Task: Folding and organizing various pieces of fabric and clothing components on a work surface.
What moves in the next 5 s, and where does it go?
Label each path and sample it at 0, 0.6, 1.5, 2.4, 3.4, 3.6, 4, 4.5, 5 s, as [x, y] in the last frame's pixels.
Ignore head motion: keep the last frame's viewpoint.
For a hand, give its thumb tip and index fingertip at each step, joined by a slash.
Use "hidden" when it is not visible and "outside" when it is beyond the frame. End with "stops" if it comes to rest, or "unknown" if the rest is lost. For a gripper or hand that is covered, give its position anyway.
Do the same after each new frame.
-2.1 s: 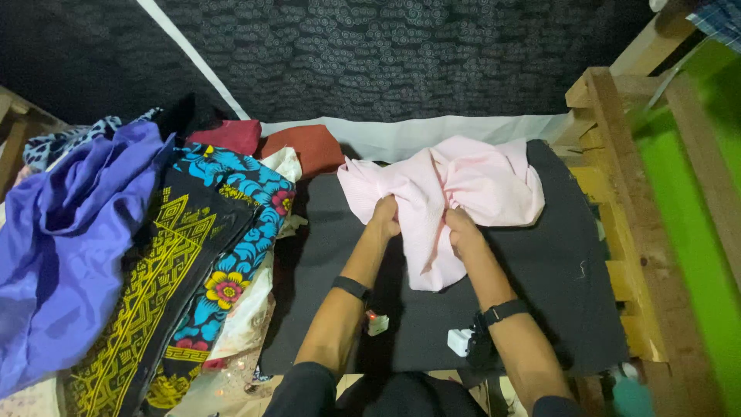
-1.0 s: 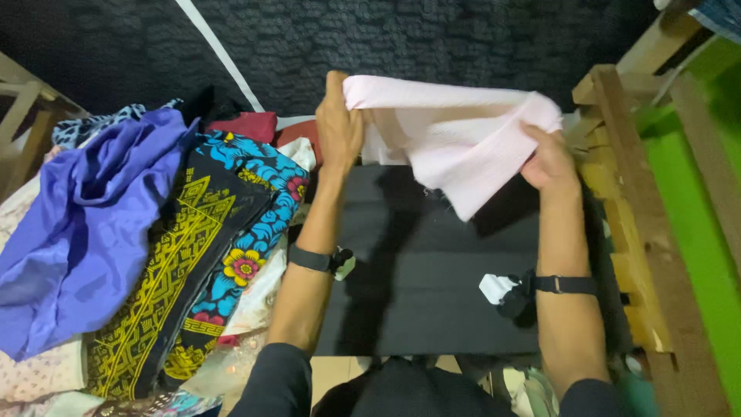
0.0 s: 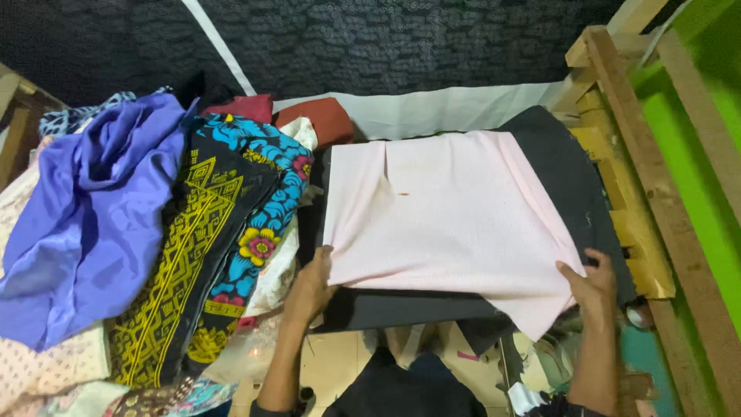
pale pink ribbed fabric: [442, 218] [445, 261] [450, 293] [398, 305] [436, 283] [452, 283] [443, 280] stops
left hand: [337, 285]/[328, 247] [323, 319]/[313, 300] [455, 383]/[454, 347] [461, 384]/[457, 374] [423, 341]/[420, 310] [385, 324]/[387, 303] [438, 344]/[441, 322] [415, 324]/[421, 308] [489, 385]/[460, 331]
right hand: [556, 262]/[581, 244] [563, 316]/[586, 313] [588, 349]/[585, 336] [417, 406]/[396, 349] [543, 357]/[537, 335] [587, 342]/[592, 328] [544, 325]/[546, 312] [541, 325]/[536, 318] [515, 324]/[541, 315]

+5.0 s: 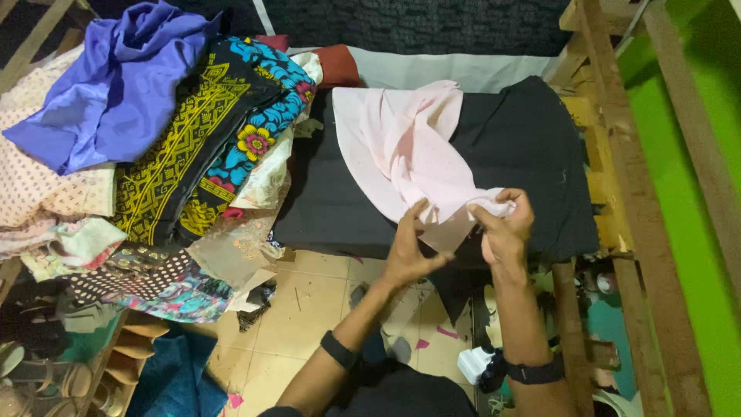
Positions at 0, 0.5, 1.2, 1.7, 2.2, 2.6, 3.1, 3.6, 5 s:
pale pink ribbed fabric: [411, 160] [416, 161] [415, 171] [420, 172] [420, 179] [418, 179] [418, 180] [415, 192] [419, 170]
left hand: [443, 250]/[424, 203] [399, 220]/[391, 193] [373, 238]/[376, 227] [379, 251]/[380, 236] [375, 261]/[376, 252] [375, 256]/[372, 248] [367, 253]/[369, 244] [378, 290]/[371, 284] [331, 223]/[343, 217]
right hand: [472, 204]/[495, 197] [503, 212]/[517, 195] [531, 221]/[538, 210] [530, 214]/[537, 209] [522, 225]/[520, 216] [532, 227]/[527, 213] [533, 228]/[527, 217] [511, 228]/[504, 216] [551, 209]/[546, 199]

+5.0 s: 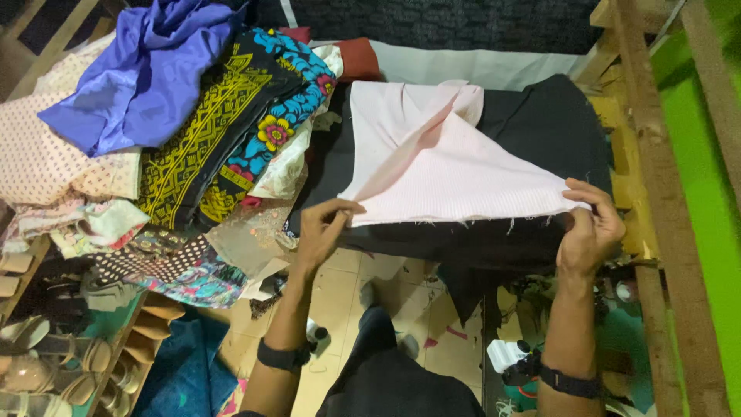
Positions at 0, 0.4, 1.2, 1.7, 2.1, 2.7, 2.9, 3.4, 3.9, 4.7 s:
pale pink ribbed fabric: [438, 162] [425, 116] outside outside [474, 21] [465, 17] [471, 22] [446, 81] [427, 151] [427, 156]
left hand: [345, 213]/[358, 208] [352, 137]/[353, 122] outside outside outside outside [382, 1]/outside [355, 99]/[364, 85] [336, 206]/[351, 191] [352, 198]/[345, 197]
right hand: [572, 207]/[568, 196] [539, 158]/[538, 143] outside outside [561, 25]/[558, 22] [551, 24]/[558, 17] [563, 29]/[567, 25] [545, 113]/[543, 113] [504, 239]/[500, 226] [514, 215]/[514, 218]

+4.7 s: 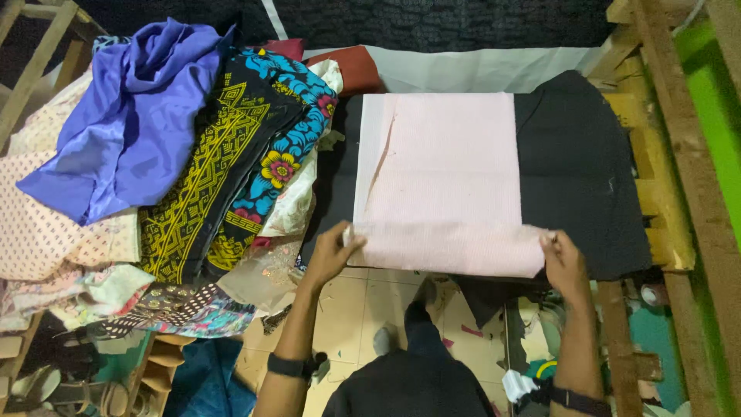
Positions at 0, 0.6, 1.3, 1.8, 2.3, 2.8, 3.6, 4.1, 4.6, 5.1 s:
pale pink ribbed fabric: [440, 185] [437, 169] [438, 158] [438, 163] [434, 170] [429, 190] [429, 164] [432, 154] stops
left hand: [363, 240]/[354, 238] [363, 170]/[358, 171] [375, 183]/[376, 173] [397, 231]/[389, 195] [361, 244]/[378, 225] [359, 282]/[367, 275] [352, 175]/[352, 175] [358, 159]/[355, 161] [361, 158]/[355, 159] [399, 184]/[376, 161]
right hand: [538, 243]/[537, 243] [511, 171]/[512, 173] [490, 193]/[493, 181] [474, 245]/[480, 210] [499, 248]/[489, 230] [500, 284]/[490, 279] [506, 189]/[512, 186] [493, 161]/[502, 158] [488, 163]/[507, 156] [462, 180]/[476, 164]

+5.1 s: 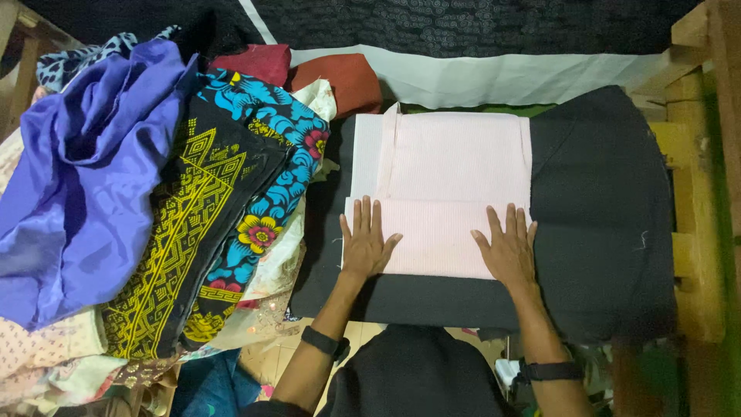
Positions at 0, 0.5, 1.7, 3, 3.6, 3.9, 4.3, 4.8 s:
pale pink ribbed fabric: [440, 197] [438, 204] [430, 247] [433, 200] [431, 199] [431, 206] [432, 209] [428, 237]
left hand: [399, 234]/[372, 203] [374, 290]/[378, 248] [346, 331]/[352, 319] [360, 217]/[349, 203] [391, 247]/[371, 212] [372, 289]/[372, 242] [362, 273]/[373, 246] [347, 324]/[367, 299]
right hand: [473, 231]/[491, 208] [488, 297]/[484, 251] [510, 343]/[510, 327] [502, 224]/[532, 203] [462, 244]/[483, 210] [489, 298]/[492, 248] [505, 286]/[493, 254] [509, 336]/[491, 308]

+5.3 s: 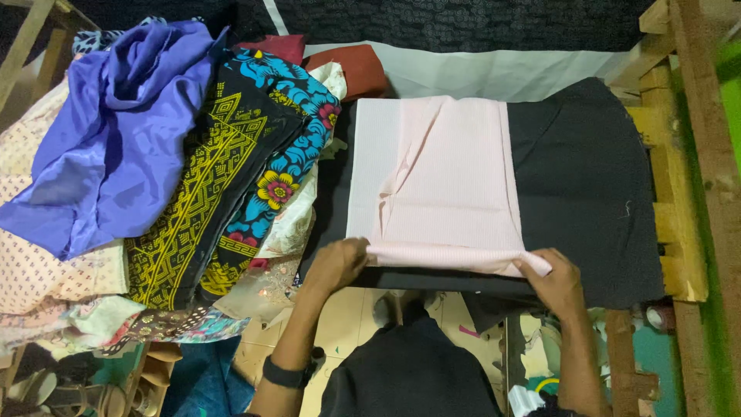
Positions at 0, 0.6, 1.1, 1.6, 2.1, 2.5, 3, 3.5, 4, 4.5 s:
pale pink ribbed fabric: [435, 191] [440, 170] [440, 164] [441, 160] [438, 165] [435, 169] [436, 189] [430, 196] [437, 172] [435, 163]
left hand: [368, 258]/[359, 252] [371, 177]/[357, 178] [375, 172]/[361, 171] [411, 208]/[394, 176] [387, 243]/[391, 196] [374, 232]/[385, 203] [369, 273]/[382, 247] [365, 261]/[358, 256] [374, 189]/[361, 188] [399, 208]/[384, 180]
right hand: [519, 268]/[525, 258] [520, 190]/[526, 198] [503, 184]/[526, 181] [476, 197]/[495, 172] [480, 242]/[486, 197] [495, 237]/[486, 208] [502, 276]/[492, 257] [511, 275]/[517, 262] [506, 195]/[531, 184] [484, 202]/[498, 183]

